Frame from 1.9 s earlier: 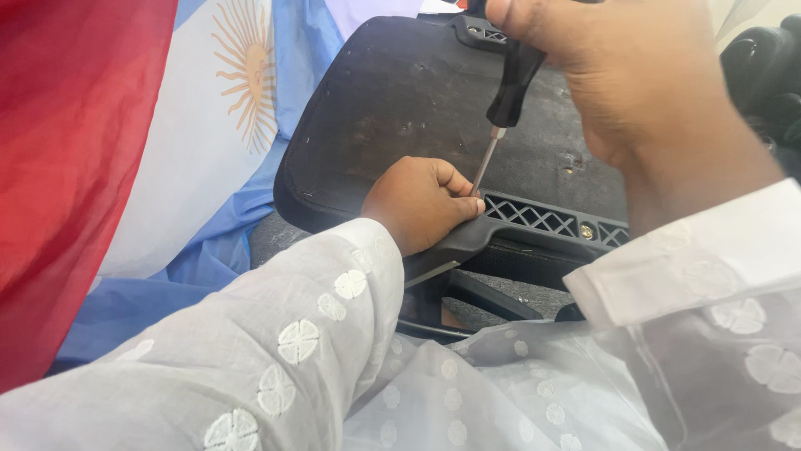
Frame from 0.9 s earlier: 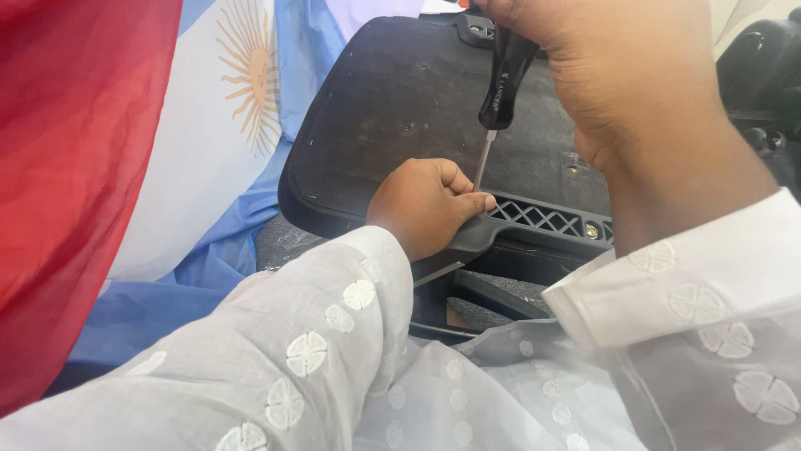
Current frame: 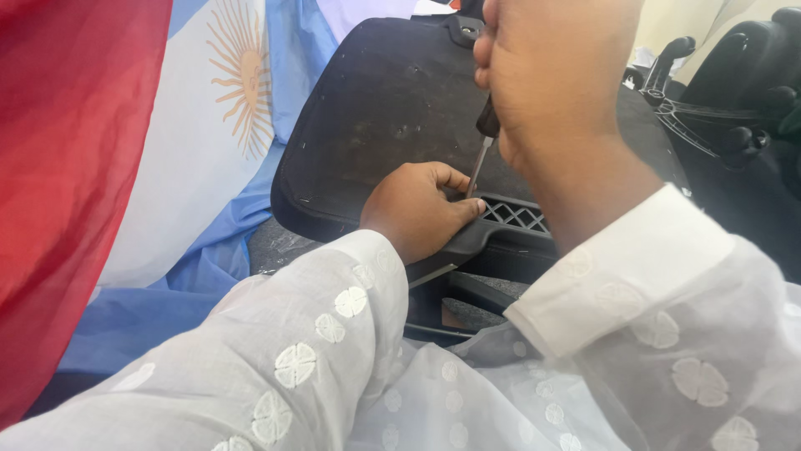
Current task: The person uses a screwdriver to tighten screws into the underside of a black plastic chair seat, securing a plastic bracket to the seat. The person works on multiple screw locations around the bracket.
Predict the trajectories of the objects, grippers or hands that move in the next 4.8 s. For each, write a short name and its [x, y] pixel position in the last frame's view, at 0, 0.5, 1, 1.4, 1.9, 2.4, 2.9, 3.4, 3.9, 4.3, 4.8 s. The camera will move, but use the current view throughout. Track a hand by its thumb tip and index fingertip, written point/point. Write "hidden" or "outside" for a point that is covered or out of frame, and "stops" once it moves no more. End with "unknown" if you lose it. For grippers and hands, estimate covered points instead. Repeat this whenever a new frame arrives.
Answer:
black-handled screwdriver: [491, 115] [502, 102] [516, 104] [502, 103] [517, 114] [507, 97] [499, 115] [488, 100] [500, 97] [490, 93] [505, 100]
left hand: [481, 209]/[468, 201] [481, 209]/[456, 214] [479, 210]/[461, 207] [479, 208]/[457, 214] [480, 211]/[461, 214] [481, 207]/[456, 213] [483, 201]/[474, 205] [476, 203]/[465, 209] stops
right hand: outside/[499, 10] outside outside/[542, 6] outside/[535, 13] outside/[538, 15] outside outside/[512, 11] outside/[497, 1] outside/[508, 4] outside outside

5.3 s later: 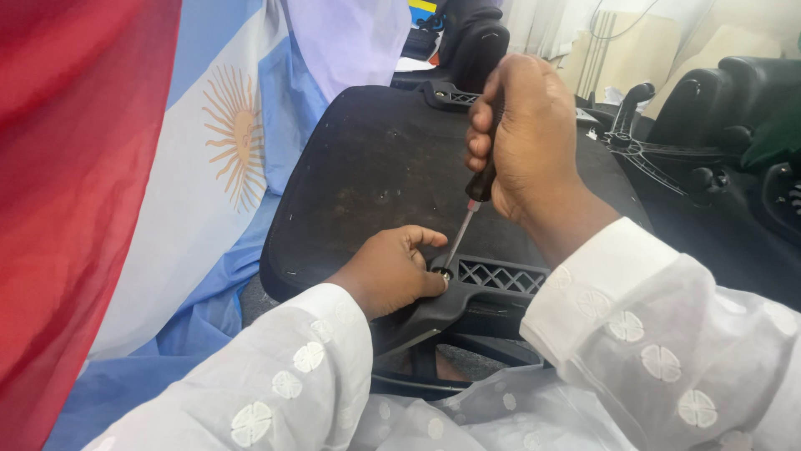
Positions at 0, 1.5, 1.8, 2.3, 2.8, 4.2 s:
black-handled screwdriver: [482, 179] [475, 170] [455, 194] [459, 186] [457, 208] [462, 184]
left hand: [447, 285]/[446, 246] [455, 261]/[447, 273] [462, 274]/[444, 271] [461, 267]/[432, 272] [464, 277]/[439, 280] [463, 271]/[435, 278]
right hand: [507, 73]/[498, 89] [483, 64]/[460, 84] [461, 83]/[455, 105] [443, 83]/[440, 103] [471, 75]/[466, 88] [446, 70]/[434, 96]

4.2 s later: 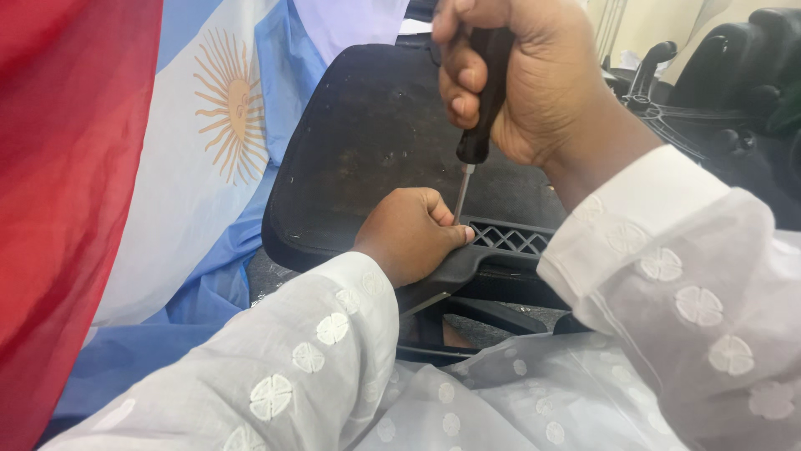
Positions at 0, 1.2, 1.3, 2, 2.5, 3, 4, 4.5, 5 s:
black-handled screwdriver: [478, 132] [485, 150] [479, 135] [478, 144] [489, 145] [471, 137] [490, 132] [483, 143] [490, 131]
left hand: [474, 235]/[445, 242] [477, 235]/[452, 241] [477, 232]/[445, 241] [477, 237]/[449, 241] [477, 237]/[450, 241] [477, 258]/[453, 205] [470, 230]/[456, 237] [478, 232]/[458, 221] [477, 229]/[460, 227]
right hand: outside/[448, 27] outside/[481, 34] [490, 4]/[476, 35] outside/[485, 13] outside/[495, 46] outside/[448, 35] outside/[521, 45] [522, 2]/[513, 65] outside/[492, 21]

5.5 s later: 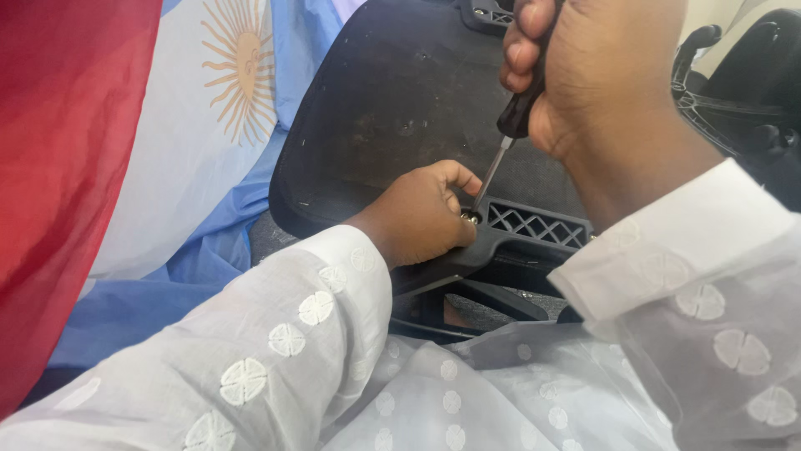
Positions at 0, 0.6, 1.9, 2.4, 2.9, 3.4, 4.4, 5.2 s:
black-handled screwdriver: [521, 109] [547, 97] [499, 128] [521, 101] [503, 122] [507, 98] [516, 99] [547, 102]
left hand: [469, 237]/[477, 198] [490, 200]/[483, 215] [496, 213]/[468, 217] [495, 211]/[469, 215] [493, 220]/[462, 218] [488, 215]/[460, 220] [474, 208]/[483, 210] [491, 212]/[483, 211]
right hand: outside/[559, 2] outside outside outside/[524, 7] outside outside outside outside

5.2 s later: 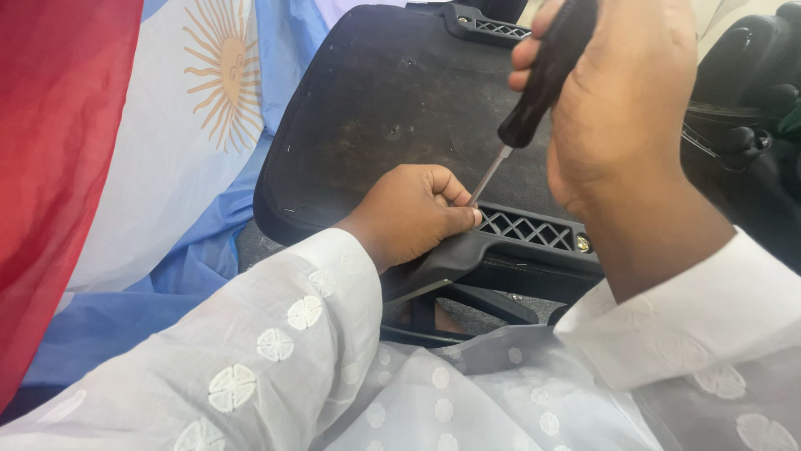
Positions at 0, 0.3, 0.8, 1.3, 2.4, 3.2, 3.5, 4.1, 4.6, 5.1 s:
black-handled screwdriver: [528, 110] [495, 109] [507, 125] [520, 115] [513, 131] [508, 132] [491, 125] [505, 131] [507, 133] [521, 121]
right hand: outside outside outside/[545, 13] outside outside/[528, 22] outside/[530, 38] outside/[500, 40] outside/[536, 12] outside/[551, 8] outside/[548, 25]

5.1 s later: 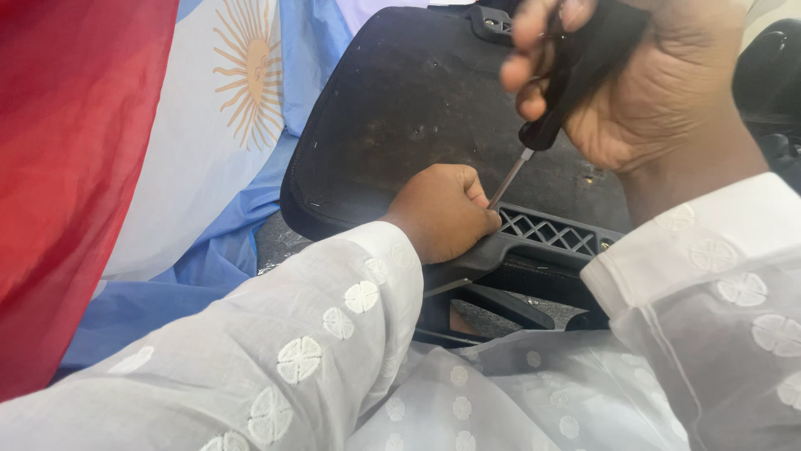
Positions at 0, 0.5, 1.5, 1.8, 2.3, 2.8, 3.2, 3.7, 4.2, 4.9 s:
black-handled screwdriver: [549, 121] [544, 127] [687, 202] [635, 209] [623, 237] [580, 224] [523, 240] [538, 278] [540, 356] [634, 332]
black chair seat with armrest brackets: [482, 134] [482, 134] [485, 135] [485, 137] [480, 129] [464, 119] [470, 127] [500, 153] [510, 165] [510, 165]
brass screw: hidden hidden hidden hidden hidden [432, 183] [393, 172] [393, 175] stops
brass screw: hidden hidden hidden hidden hidden hidden hidden hidden [510, 373] [525, 378]
left hand: [496, 221]/[479, 220] [495, 221]/[484, 219] [515, 263]/[484, 200] [509, 251]/[478, 190] [488, 229]/[464, 179] [447, 214]/[430, 161] [406, 209]/[401, 153] [410, 177]/[415, 207] [496, 262]/[585, 316] [501, 297]/[559, 326]
right hand: outside/[581, 28] outside/[585, 21] [601, 177]/[609, 179] [591, 256]/[617, 202] [595, 289]/[611, 225] [552, 273]/[565, 217] [501, 279]/[525, 236] [514, 315]/[512, 287] [535, 382]/[533, 373] [568, 356]/[584, 341]

